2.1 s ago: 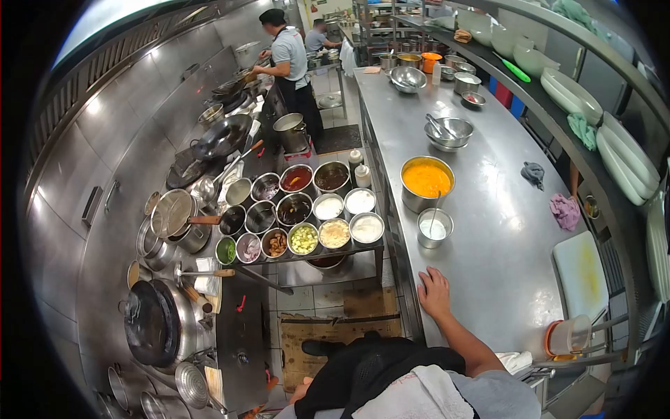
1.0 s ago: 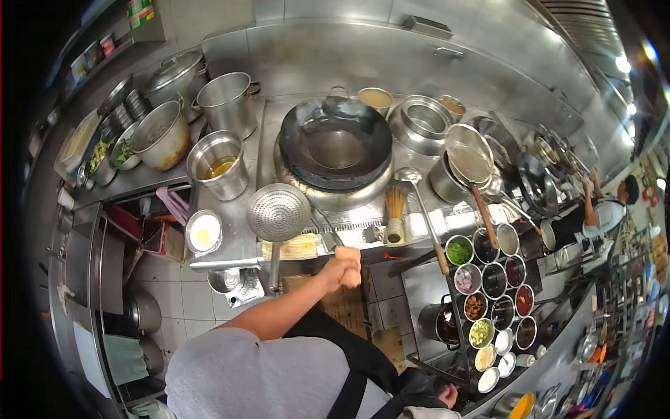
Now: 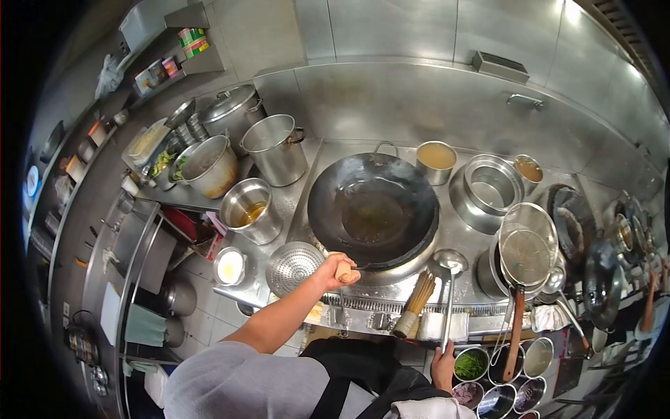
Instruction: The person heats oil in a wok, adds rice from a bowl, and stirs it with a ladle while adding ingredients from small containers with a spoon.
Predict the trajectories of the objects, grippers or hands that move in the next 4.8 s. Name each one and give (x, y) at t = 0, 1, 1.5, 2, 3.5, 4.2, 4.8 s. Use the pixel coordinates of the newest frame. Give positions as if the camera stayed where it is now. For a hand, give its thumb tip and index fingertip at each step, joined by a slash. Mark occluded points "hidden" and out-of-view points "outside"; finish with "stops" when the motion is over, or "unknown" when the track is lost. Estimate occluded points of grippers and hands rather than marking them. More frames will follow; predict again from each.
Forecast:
black wok: (373, 208) (356, 232) (346, 217) (310, 194) (284, 172) (283, 167) (276, 166)
long steel ladle with wooden handle: (449, 296) (421, 245) (370, 220) (303, 205) (252, 174) (247, 168) (239, 165)
folded orange cloth: (345, 272) (301, 291) (272, 291) (240, 271) (219, 252) (218, 248) (217, 243)
left hand: (348, 255)/(351, 259) (305, 273)/(306, 277) (274, 273)/(273, 273) (239, 253)/(241, 255) (216, 233)/(219, 237) (215, 228)/(219, 233) (213, 223)/(216, 227)
right hand: (440, 347)/(451, 338) (393, 345)/(401, 326) (350, 304)/(351, 287) (285, 263)/(277, 254) (215, 207)/(207, 205) (209, 201)/(200, 200) (202, 198)/(195, 197)

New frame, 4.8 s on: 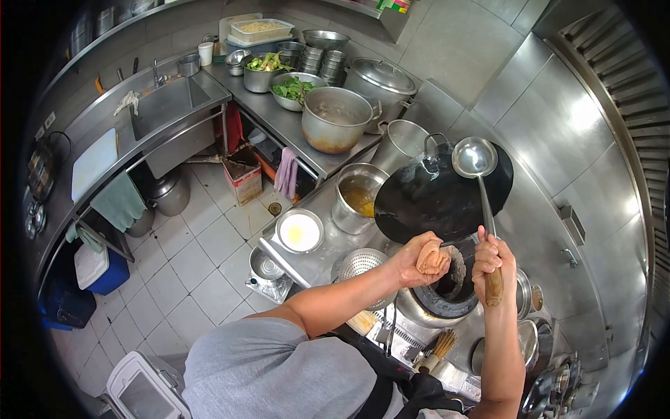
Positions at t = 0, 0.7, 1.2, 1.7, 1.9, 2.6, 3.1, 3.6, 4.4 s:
black wok: (442, 195) (434, 234) (452, 270) stops
long steel ladle with wooden handle: (486, 207) (514, 304) (501, 367) (506, 352) (500, 342) (474, 316) (466, 265) (475, 240) (473, 312)
folded orange cloth: (431, 258) (411, 293) (436, 321) (438, 314) (425, 325) (289, 385) (278, 363) hidden hidden
left hand: (439, 237)/(448, 246) (425, 283)/(423, 288) (449, 311)/(444, 309) (450, 304)/(447, 305) (435, 316)/(431, 321) (301, 390)/(290, 388) (292, 365)/(284, 365) (269, 355)/(262, 357) (280, 321)/(276, 316)
right hand: (494, 233)/(486, 226) (482, 360)/(488, 348) (467, 400)/(471, 396) (471, 394)/(474, 388) (478, 380)/(479, 372) (473, 343)/(470, 340) (473, 297)/(468, 289) (481, 279)/(474, 267) (451, 346)/(460, 334)

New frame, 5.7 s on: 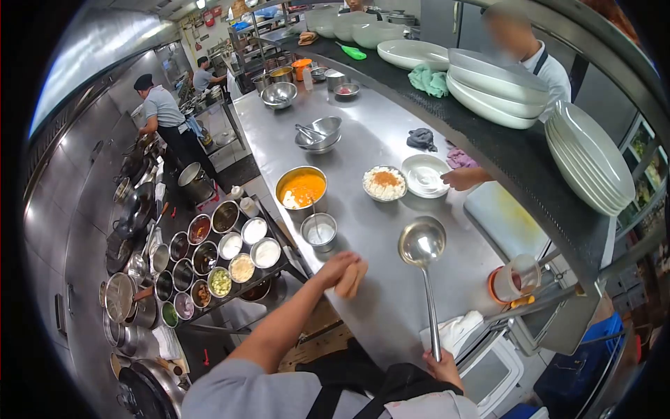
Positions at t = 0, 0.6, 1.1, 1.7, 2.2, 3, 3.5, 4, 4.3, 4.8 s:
long steel ladle with wooden handle: (428, 285) (449, 274) (410, 265) (143, 330) (125, 388) (130, 398) stops
folded orange cloth: (352, 278) (380, 221) (319, 335) (199, 412) outside outside outside outside stops
steel rice bowl: (384, 183) (389, 185) (323, 292) (149, 389) outside (132, 417) (136, 417) outside outside outside
left hand: (355, 253)/(359, 255) (380, 202)/(382, 206) (318, 310)/(321, 314) (181, 400)/(184, 398) outside outside outside outside stops
right hand: (424, 353)/(427, 353) (440, 343)/(443, 344) (415, 338)/(420, 338) (193, 359)/(194, 356) (138, 378)/(131, 375) (129, 409)/(129, 412) (124, 404)/(126, 406) unknown

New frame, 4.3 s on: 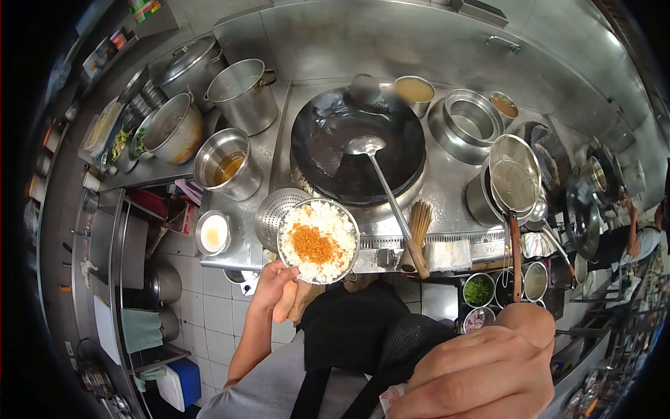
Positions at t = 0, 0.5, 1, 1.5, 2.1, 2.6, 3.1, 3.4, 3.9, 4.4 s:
long steel ladle with wooden handle: (388, 195) (388, 195) (388, 195) (388, 195) (388, 195) (389, 195) (401, 173) (409, 162) (398, 176) (403, 178)
folded orange cloth: (290, 301) (292, 309) (295, 310) (297, 304) (269, 278) (278, 261) (287, 267) (302, 236) (330, 188) (337, 177)
steel rice bowl: (318, 241) (323, 254) (329, 256) (329, 251) (297, 223) (305, 208) (304, 209) (311, 178) (332, 142) (349, 137)
left hand: (295, 267)/(298, 268) (299, 277)/(304, 275) (306, 278)/(310, 278) (305, 273)/(310, 272) (275, 247)/(280, 247) (283, 232)/(289, 229) (288, 235)/(293, 230) (298, 204)/(300, 203) (325, 161)/(325, 163) (342, 149)/(341, 153)
right hand: (440, 380)/(431, 387) (359, 247)/(350, 236) (338, 236)/(339, 230) (382, 232)/(379, 226) (424, 339)/(424, 344) (428, 273)/(433, 272) (423, 251)/(420, 245) (431, 264)/(428, 247) (424, 259)/(424, 241) (428, 266)/(419, 249)

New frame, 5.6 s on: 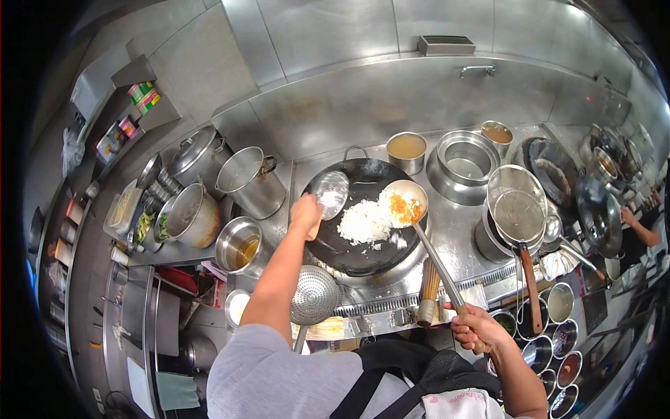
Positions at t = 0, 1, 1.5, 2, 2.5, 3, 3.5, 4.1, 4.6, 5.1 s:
long steel ladle with wooden handle: (429, 248) (387, 233) (388, 248) (386, 241) (386, 249) (398, 242) hidden hidden hidden hidden
folded orange cloth: (313, 227) (294, 281) (337, 246) (331, 237) (269, 296) (265, 393) outside hidden hidden outside
steel rice bowl: (328, 195) (269, 254) (338, 208) (339, 196) (226, 266) outside hidden hidden hidden hidden
left hand: (318, 204)/(316, 204) (289, 253)/(288, 261) (335, 216)/(336, 219) (330, 208)/(330, 210) (254, 271)/(257, 279) (240, 379)/(246, 379) outside unknown
right hand: (455, 317)/(445, 303) (418, 306)/(419, 277) (426, 316)/(425, 287) (425, 308)/(414, 288) (420, 300)/(416, 275) (425, 282)/(417, 269) (339, 380)/(328, 379) outside unknown

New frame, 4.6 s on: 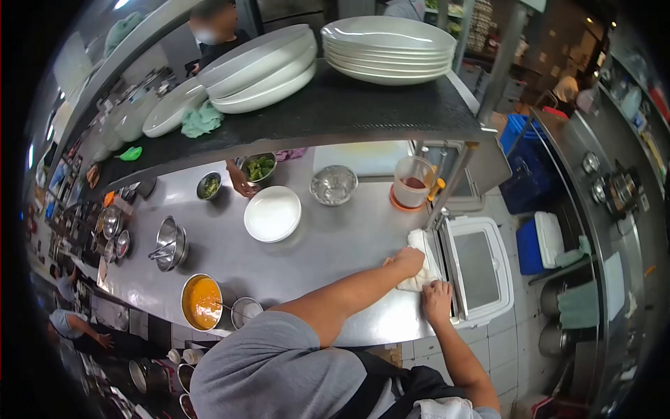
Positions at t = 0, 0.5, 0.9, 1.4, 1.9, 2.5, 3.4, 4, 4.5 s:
folded orange cloth: (390, 262) (427, 358) outside hidden hidden hidden hidden hidden outside
left hand: (415, 259)/(414, 259) (446, 339)/(449, 337) outside unknown
right hand: (425, 290)/(426, 284) (445, 386)/(447, 377) outside unknown

